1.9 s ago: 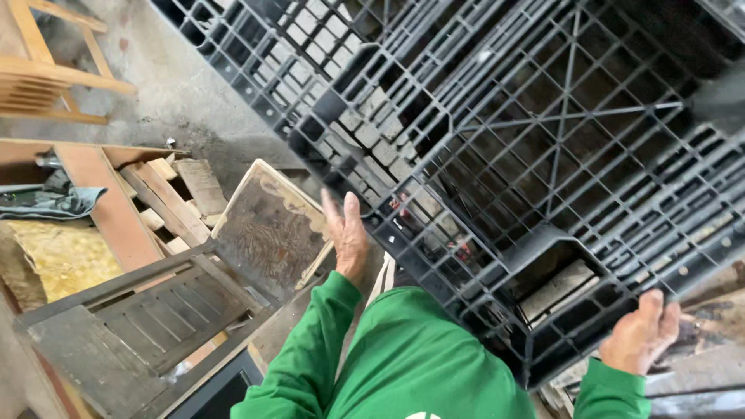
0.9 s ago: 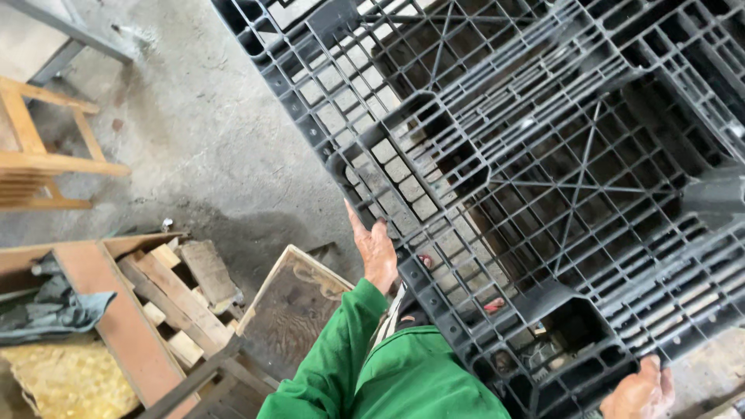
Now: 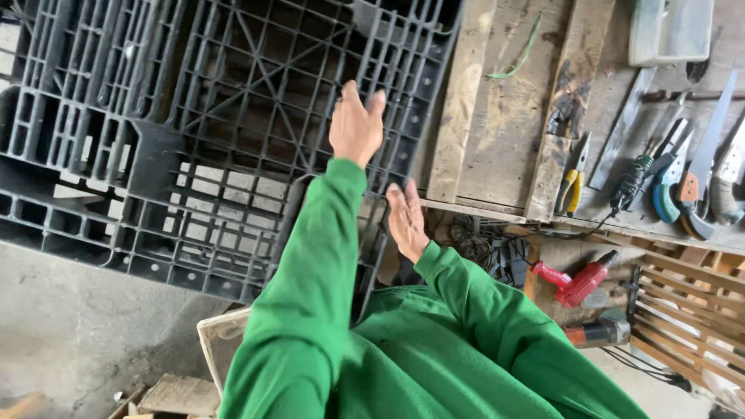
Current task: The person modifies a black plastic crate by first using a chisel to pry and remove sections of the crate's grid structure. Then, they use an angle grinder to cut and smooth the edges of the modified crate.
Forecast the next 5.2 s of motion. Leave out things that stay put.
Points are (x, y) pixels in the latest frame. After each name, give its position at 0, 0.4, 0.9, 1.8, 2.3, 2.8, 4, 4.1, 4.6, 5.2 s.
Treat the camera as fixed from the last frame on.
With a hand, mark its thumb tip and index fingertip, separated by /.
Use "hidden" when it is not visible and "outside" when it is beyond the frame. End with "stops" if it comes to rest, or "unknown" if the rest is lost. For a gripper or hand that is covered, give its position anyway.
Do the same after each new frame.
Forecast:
black plastic grid pallet crate: (192, 99) (212, 62) (210, 53) (202, 79) (267, 113) (242, 132) (284, 62) (272, 52) outside outside
left hand: (371, 87)/(342, 81) (355, 77)/(341, 102) (305, 139)/(290, 165) (168, 179)/(151, 187) (193, 252)/(215, 256) (157, 242)/(181, 227) (242, 96)/(216, 113) (241, 89)/(227, 120) (215, 86)/(197, 117) (209, 59)/(221, 78)
right hand: (395, 190)/(408, 179) (416, 201)/(409, 191) (445, 137)/(438, 128) (380, 133)/(386, 103) (419, 78)/(438, 38) unknown

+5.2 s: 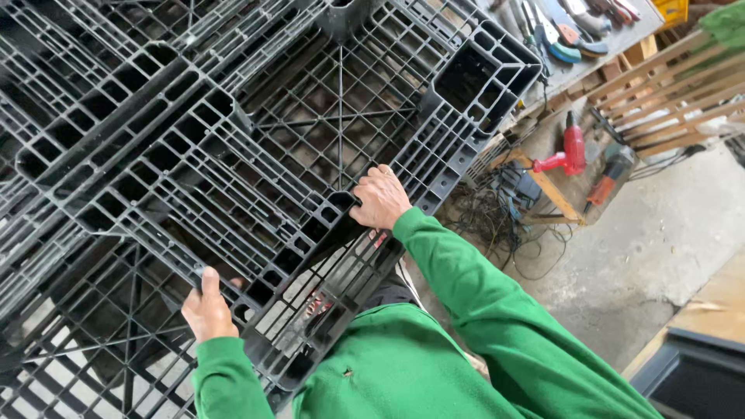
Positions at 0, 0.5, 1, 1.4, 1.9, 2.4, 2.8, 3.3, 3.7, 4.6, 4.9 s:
black plastic grid pallet crate: (209, 175) (216, 170) (266, 230) (275, 244) (274, 245) (277, 253) (276, 174) (300, 128) (281, 241) stops
chisel-tip soldering iron with green and black handle: (526, 33) (526, 33) (526, 33) (526, 33) (526, 33) (526, 33) (526, 33) (526, 33) (535, 44) (564, 168) (434, 203)
left hand: (203, 268)/(218, 273) (192, 268)/(201, 275) (174, 244)/(184, 270) (165, 230)/(137, 233) (235, 169)/(245, 181) (233, 181)/(243, 192) (313, 148)/(282, 138) (527, 72)/(523, 58) (551, 71)/(540, 50) (234, 184)/(214, 184) (234, 178)/(248, 183)
right hand: (354, 208)/(362, 201) (352, 226)/(365, 219) (335, 224)/(343, 221) (328, 224)/(337, 220) (331, 223)/(343, 213) (326, 226)/(342, 212) (347, 230)/(355, 217) (532, 56)/(533, 53) (532, 63)/(549, 53) (574, 174)/(581, 162) (465, 248)/(457, 231)

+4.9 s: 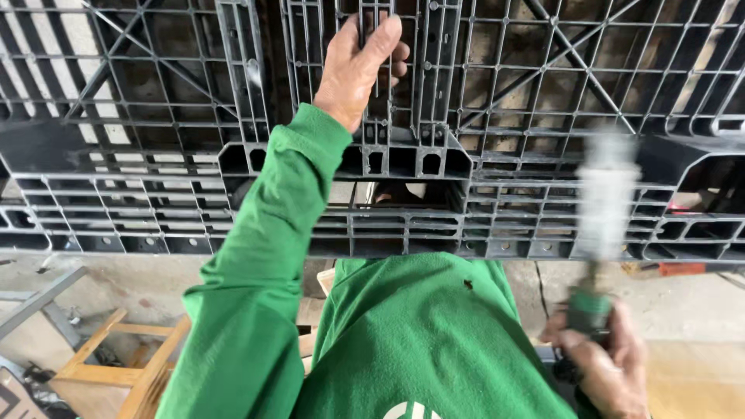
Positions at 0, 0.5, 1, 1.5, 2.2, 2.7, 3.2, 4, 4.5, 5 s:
chisel-tip soldering iron with green and black handle: (594, 274) (480, 230) (464, 209) (462, 202) (450, 215) (451, 214) (456, 211) (461, 218) stops
left hand: (388, 28)/(393, 33) (390, 15)/(384, 48) (390, 14)/(384, 46) (392, 18)/(382, 29) (382, 38)/(377, 35) (380, 42)/(370, 49) (393, 54)/(380, 46) (389, 50)/(378, 46) (385, 66)/(394, 41) (381, 67)/(391, 48)
right hand: (572, 341)/(576, 304) (518, 288)/(514, 246) (495, 262)/(490, 211) (492, 250)/(484, 211) (472, 269)/(470, 227) (470, 269)/(469, 226) (480, 263)/(476, 220) (488, 266)/(480, 227) (486, 262)/(482, 225) (490, 266)/(486, 235)

